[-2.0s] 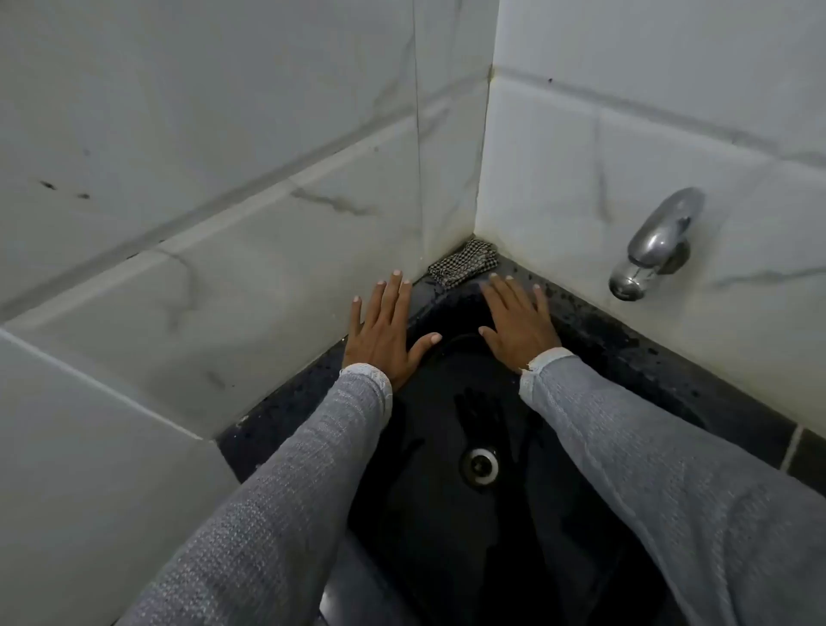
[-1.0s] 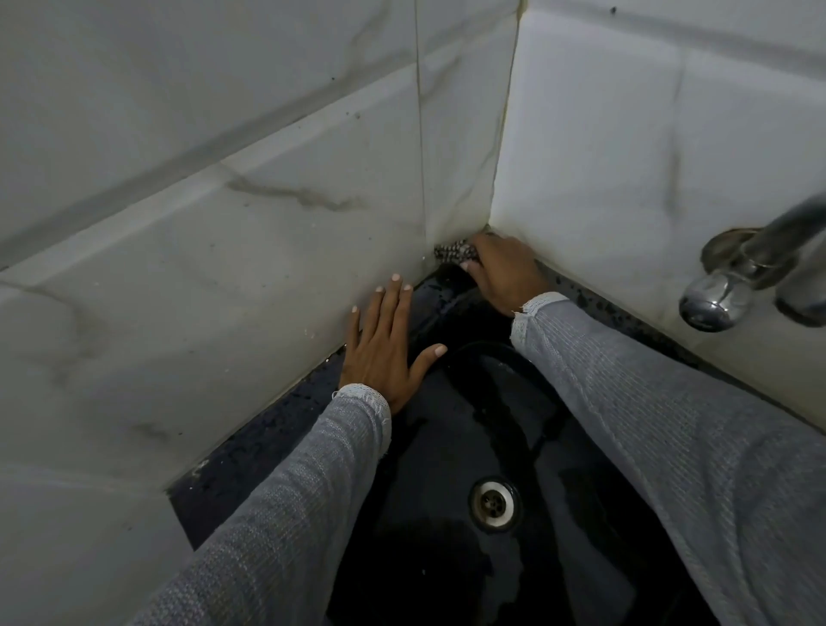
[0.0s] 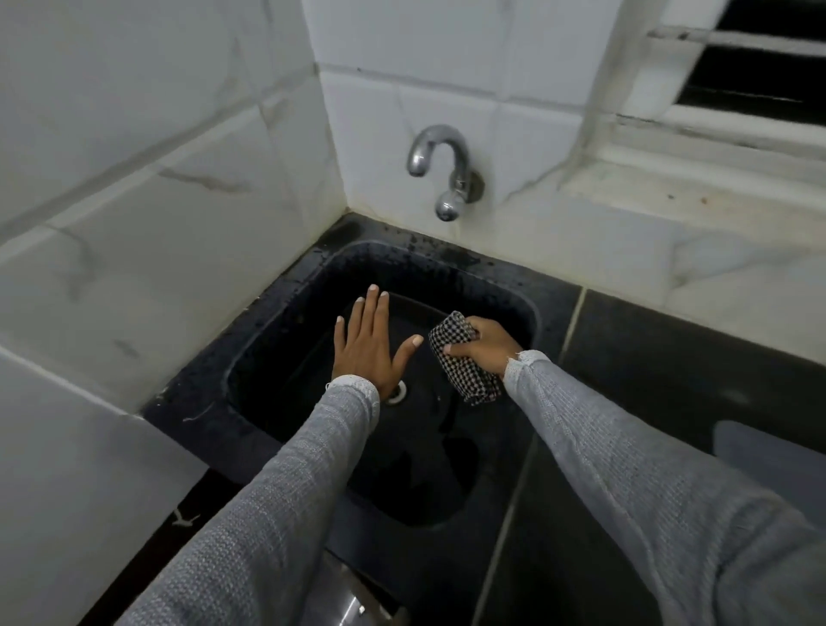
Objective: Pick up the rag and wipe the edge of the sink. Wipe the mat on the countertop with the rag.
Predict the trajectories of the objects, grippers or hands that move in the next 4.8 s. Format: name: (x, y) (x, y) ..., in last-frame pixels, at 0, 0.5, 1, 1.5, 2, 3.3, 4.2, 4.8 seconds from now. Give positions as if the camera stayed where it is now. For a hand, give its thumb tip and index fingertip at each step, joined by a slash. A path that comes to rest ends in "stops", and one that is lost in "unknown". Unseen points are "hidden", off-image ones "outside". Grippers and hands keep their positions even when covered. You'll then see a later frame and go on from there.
black-and-white checkered rag: (463, 360) (714, 443) outside outside outside outside outside outside
left hand: (418, 334)/(382, 294) (653, 443)/(609, 375) outside outside outside outside outside outside
right hand: (442, 349)/(447, 336) (700, 433)/(687, 405) outside outside outside outside outside outside

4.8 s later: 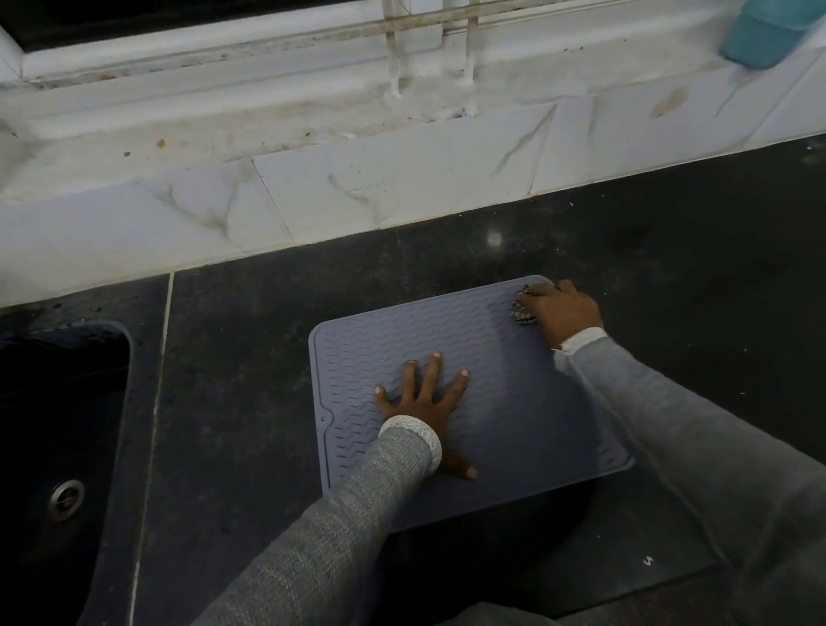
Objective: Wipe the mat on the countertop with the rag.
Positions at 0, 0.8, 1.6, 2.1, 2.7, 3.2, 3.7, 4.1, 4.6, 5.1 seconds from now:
black-and-white checkered rag: (523, 308) (459, 318) (484, 320) (451, 328) (452, 328) (423, 336) (401, 341) (425, 331) (436, 331) (437, 331)
right hand: (529, 314)/(521, 297) (480, 321)/(446, 299) (484, 314)/(476, 300) (449, 319)/(439, 305) (451, 323)/(438, 309) (415, 326)/(410, 313) (390, 330)/(387, 318) (420, 321)/(409, 310) (431, 324)/(420, 310) (446, 330)/(423, 313)

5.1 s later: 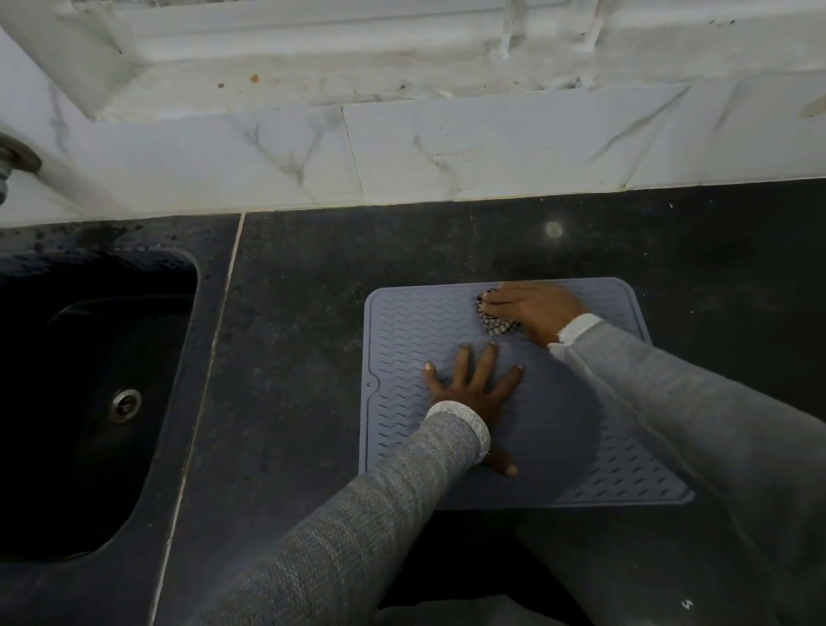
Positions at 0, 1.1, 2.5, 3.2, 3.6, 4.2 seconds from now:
black-and-white checkered rag: (496, 320) (480, 319) (365, 333) (397, 329) (390, 333) (412, 331)
left hand: (508, 470)/(519, 363) (453, 454)/(449, 353) (455, 449)/(442, 355) (453, 452)/(446, 351) (454, 452)/(446, 350) (454, 451)/(453, 373)
right hand: (505, 321)/(483, 298) (494, 320)/(466, 301) (365, 329)/(353, 308) (386, 319)/(382, 300) (377, 323)/(374, 307) (417, 323)/(400, 302)

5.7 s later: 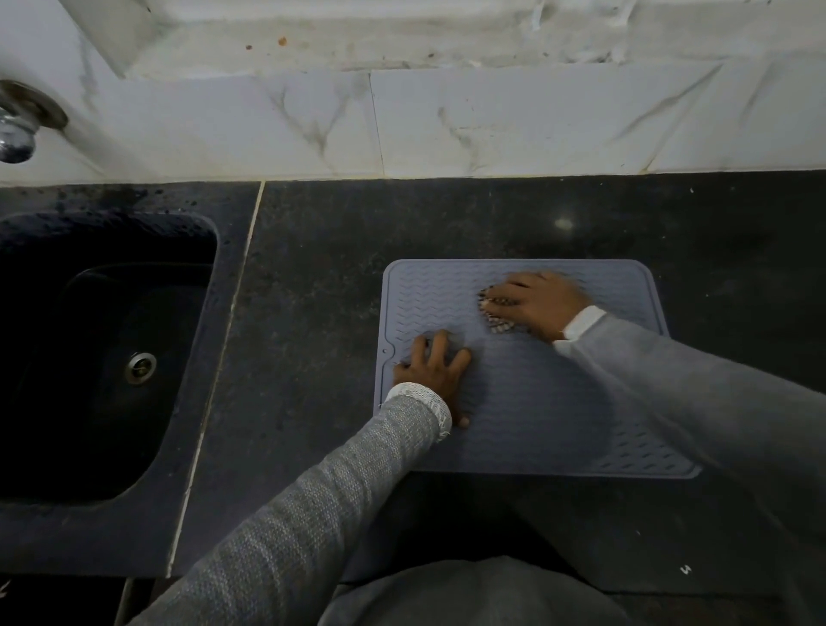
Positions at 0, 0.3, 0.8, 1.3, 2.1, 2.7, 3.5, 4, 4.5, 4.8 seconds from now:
black-and-white checkered rag: (498, 315) (469, 308) (511, 306) (554, 307) (573, 315) (549, 312) (569, 318) (553, 313) (559, 316) (635, 317)
left hand: (465, 420)/(463, 351) (465, 423)/(465, 349) (464, 422)/(465, 347) (464, 423)/(465, 345) (496, 402)/(493, 328) (501, 411)/(509, 325) stops
right hand: (506, 317)/(483, 297) (480, 306)/(452, 288) (527, 308)/(496, 286) (566, 312)/(539, 290) (583, 318)/(560, 291) (552, 315)/(539, 294) (579, 321)/(557, 298) (578, 322)/(543, 294) (577, 319)/(550, 295) (645, 325)/(624, 299)

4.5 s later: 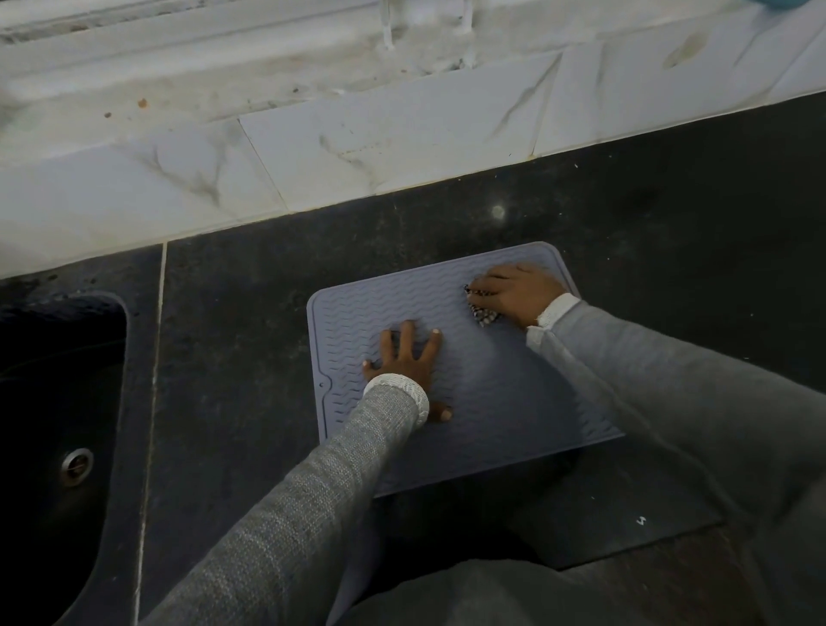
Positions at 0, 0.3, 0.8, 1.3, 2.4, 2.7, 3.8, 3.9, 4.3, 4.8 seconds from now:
black-and-white checkered rag: (481, 310) (549, 294) (568, 295) (563, 300) (544, 326) (532, 318) (486, 334) (467, 349) (489, 332) (523, 327)
left hand: (447, 417)/(437, 329) (447, 416)/(436, 329) (448, 415)/(436, 328) (447, 416)/(437, 329) (449, 417)/(458, 348) stops
right hand: (498, 309)/(468, 292) (559, 300)/(537, 280) (585, 303)/(553, 279) (579, 313)/(549, 285) (552, 330)/(524, 310) (538, 318)/(514, 300) (498, 336)/(470, 321) (478, 350)/(451, 335) (501, 334)/(473, 318) (534, 334)/(508, 314)

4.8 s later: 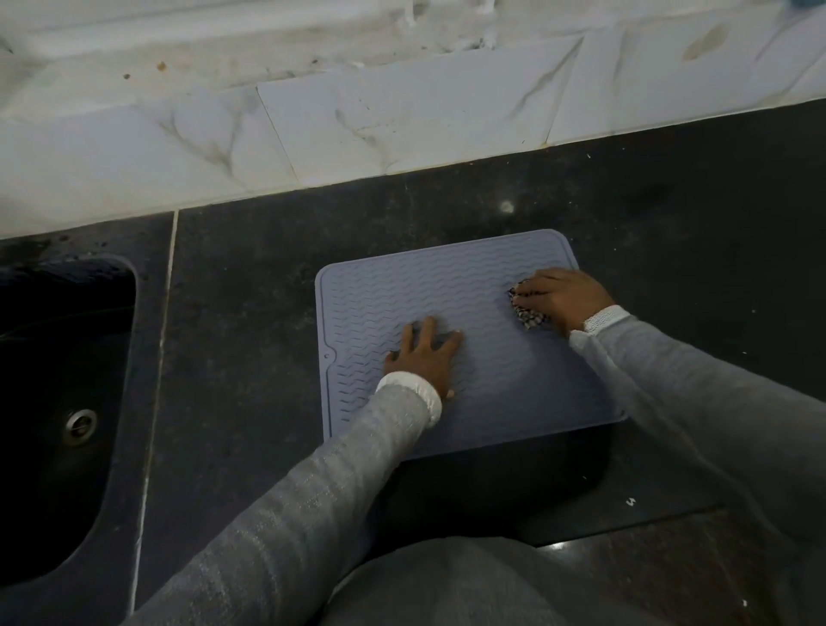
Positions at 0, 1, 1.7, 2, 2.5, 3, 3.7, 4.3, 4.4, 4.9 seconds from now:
black-and-white checkered rag: (527, 311) (468, 322) (433, 331) (494, 319) (468, 329) (476, 325) (459, 329) (454, 330) (437, 331) (456, 329)
left hand: (450, 393)/(457, 330) (439, 393)/(432, 338) (441, 394)/(432, 339) (440, 394)/(431, 338) (440, 395)/(431, 341) (423, 405)/(411, 347) stops
right hand: (537, 318)/(512, 298) (477, 322)/(451, 302) (441, 329)/(419, 311) (503, 325)/(478, 306) (477, 329)/(450, 311) (484, 326)/(462, 307) (470, 330)/(442, 312) (466, 328)/(437, 313) (448, 330)/(421, 312) (469, 328)/(439, 311)

